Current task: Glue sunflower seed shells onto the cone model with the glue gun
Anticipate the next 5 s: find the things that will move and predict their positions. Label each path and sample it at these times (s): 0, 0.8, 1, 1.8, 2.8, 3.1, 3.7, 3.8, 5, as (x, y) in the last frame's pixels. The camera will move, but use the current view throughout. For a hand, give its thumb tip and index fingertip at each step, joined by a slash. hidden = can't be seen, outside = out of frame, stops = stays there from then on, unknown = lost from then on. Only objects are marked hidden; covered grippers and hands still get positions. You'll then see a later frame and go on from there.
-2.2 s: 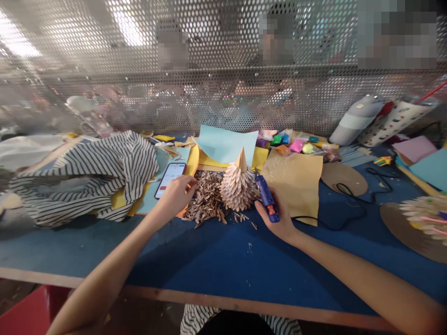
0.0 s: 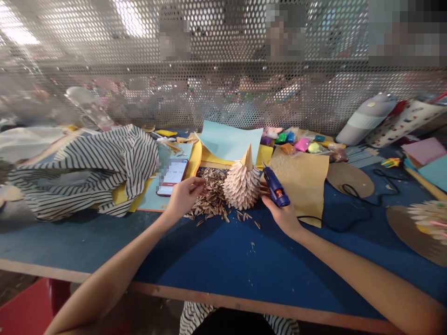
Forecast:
blue hot glue gun: (275, 187) (283, 198) (288, 208) hidden (289, 216) (288, 216) hidden hidden (293, 207)
sunflower seed shell: (205, 182) (210, 178) (236, 182) (247, 182) (245, 188) (245, 188) (243, 187) (242, 185) (232, 176)
left hand: (204, 186)/(206, 184) (210, 177)/(206, 180) (234, 182)/(228, 183) (244, 187)/(243, 181) (245, 189)/(241, 191) (245, 189)/(241, 191) (244, 187)/(239, 191) (243, 186)/(238, 190) (234, 178)/(229, 180)
right hand: (261, 195)/(262, 188) (268, 202)/(270, 200) (271, 208)/(271, 208) unknown

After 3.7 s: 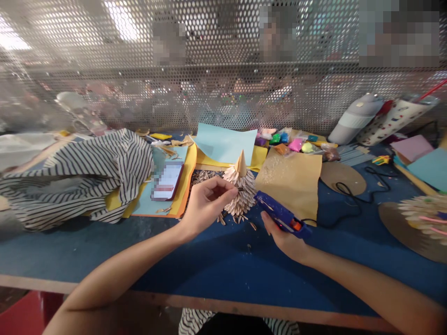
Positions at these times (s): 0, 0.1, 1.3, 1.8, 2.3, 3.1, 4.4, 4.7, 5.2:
blue hot glue gun: hidden hidden (287, 207) (282, 192) (280, 195) (277, 200) stops
sunflower seed shell: (237, 189) (236, 187) (226, 178) (214, 174) (214, 172) (225, 174) hidden hidden hidden
left hand: (238, 190)/(233, 194) (237, 188)/(232, 192) (227, 180)/(222, 183) (214, 176)/(213, 181) (214, 173)/(212, 177) (222, 175)/(223, 180) (230, 182)/(238, 189) stops

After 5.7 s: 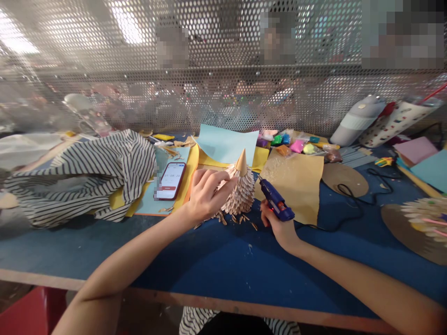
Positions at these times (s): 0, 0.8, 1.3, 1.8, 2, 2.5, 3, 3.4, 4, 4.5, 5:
left hand: (231, 181)/(239, 183) (230, 181)/(239, 180) (231, 182)/(239, 181) (232, 183)/(239, 183) (232, 182)/(241, 183) (234, 180)/(239, 178) (229, 180)/(235, 173) (231, 178)/(237, 173) (228, 178)/(237, 174) (224, 175)/(232, 167) (225, 174)/(233, 170)
right hand: (259, 203)/(263, 207) (257, 202)/(253, 192) (256, 202)/(254, 195) (255, 203)/(256, 201) (256, 203)/(258, 204) (256, 203)/(256, 199) (256, 203)/(254, 197) (256, 203)/(253, 196) (256, 204)/(254, 198) (256, 204)/(258, 204) (256, 204)/(257, 201)

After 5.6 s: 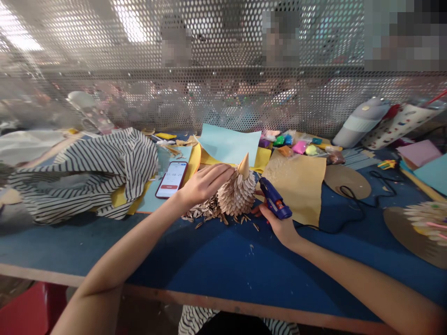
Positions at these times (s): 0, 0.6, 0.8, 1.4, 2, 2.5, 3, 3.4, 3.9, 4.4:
left hand: (223, 179)/(238, 171) (221, 172)/(232, 166) (220, 173)/(229, 165) (224, 175)/(234, 171) (235, 185)/(241, 179) stops
right hand: (258, 204)/(256, 196) (257, 204)/(260, 204) (258, 204)/(260, 206) (258, 204)/(261, 205) (259, 205)/(255, 196) stops

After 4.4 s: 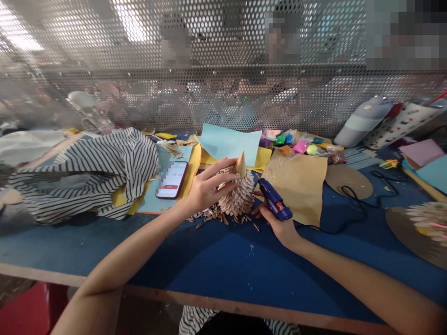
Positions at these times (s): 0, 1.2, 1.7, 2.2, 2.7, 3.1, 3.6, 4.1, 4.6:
left hand: (237, 184)/(240, 179) (237, 182)/(238, 179) (235, 176)/(235, 157) (248, 164)/(245, 160) (250, 167)/(241, 161) (235, 175)/(233, 164) (241, 188)/(240, 180) (241, 188)/(239, 180) (248, 172)/(242, 162)
right hand: (258, 205)/(255, 198) (257, 206)/(256, 203) (259, 205)/(256, 199) (264, 202)/(262, 196) (264, 200)/(263, 193) (263, 201)/(261, 194) (262, 201)/(259, 195) (261, 201)/(260, 196) (261, 201)/(260, 201)

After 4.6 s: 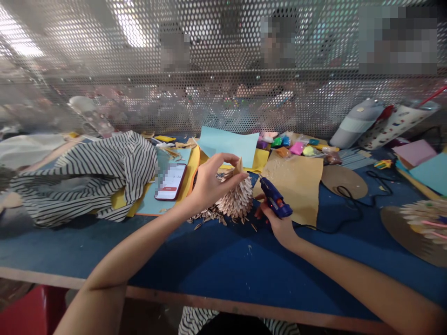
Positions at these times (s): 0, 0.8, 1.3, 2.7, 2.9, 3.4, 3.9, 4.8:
blue hot glue gun: (275, 197) (278, 196) (279, 197) (279, 196) (280, 197) (279, 212) (277, 214) (270, 224)
cone model covered in seed shells: (235, 194) (236, 186) (239, 190) (239, 185) stops
left hand: (244, 173)/(238, 164) (245, 156)/(248, 155) (246, 164)/(253, 164) (202, 194)/(203, 199) (203, 190)/(204, 195) (243, 210)/(244, 215) (252, 215)/(251, 219) (250, 224)/(252, 222)
right hand: (258, 202)/(258, 201) (263, 199)/(264, 205) (263, 199)/(263, 204) (263, 199)/(265, 204) (263, 199)/(266, 205) (254, 215)/(257, 211) (256, 213)/(258, 212) (255, 221)/(260, 222)

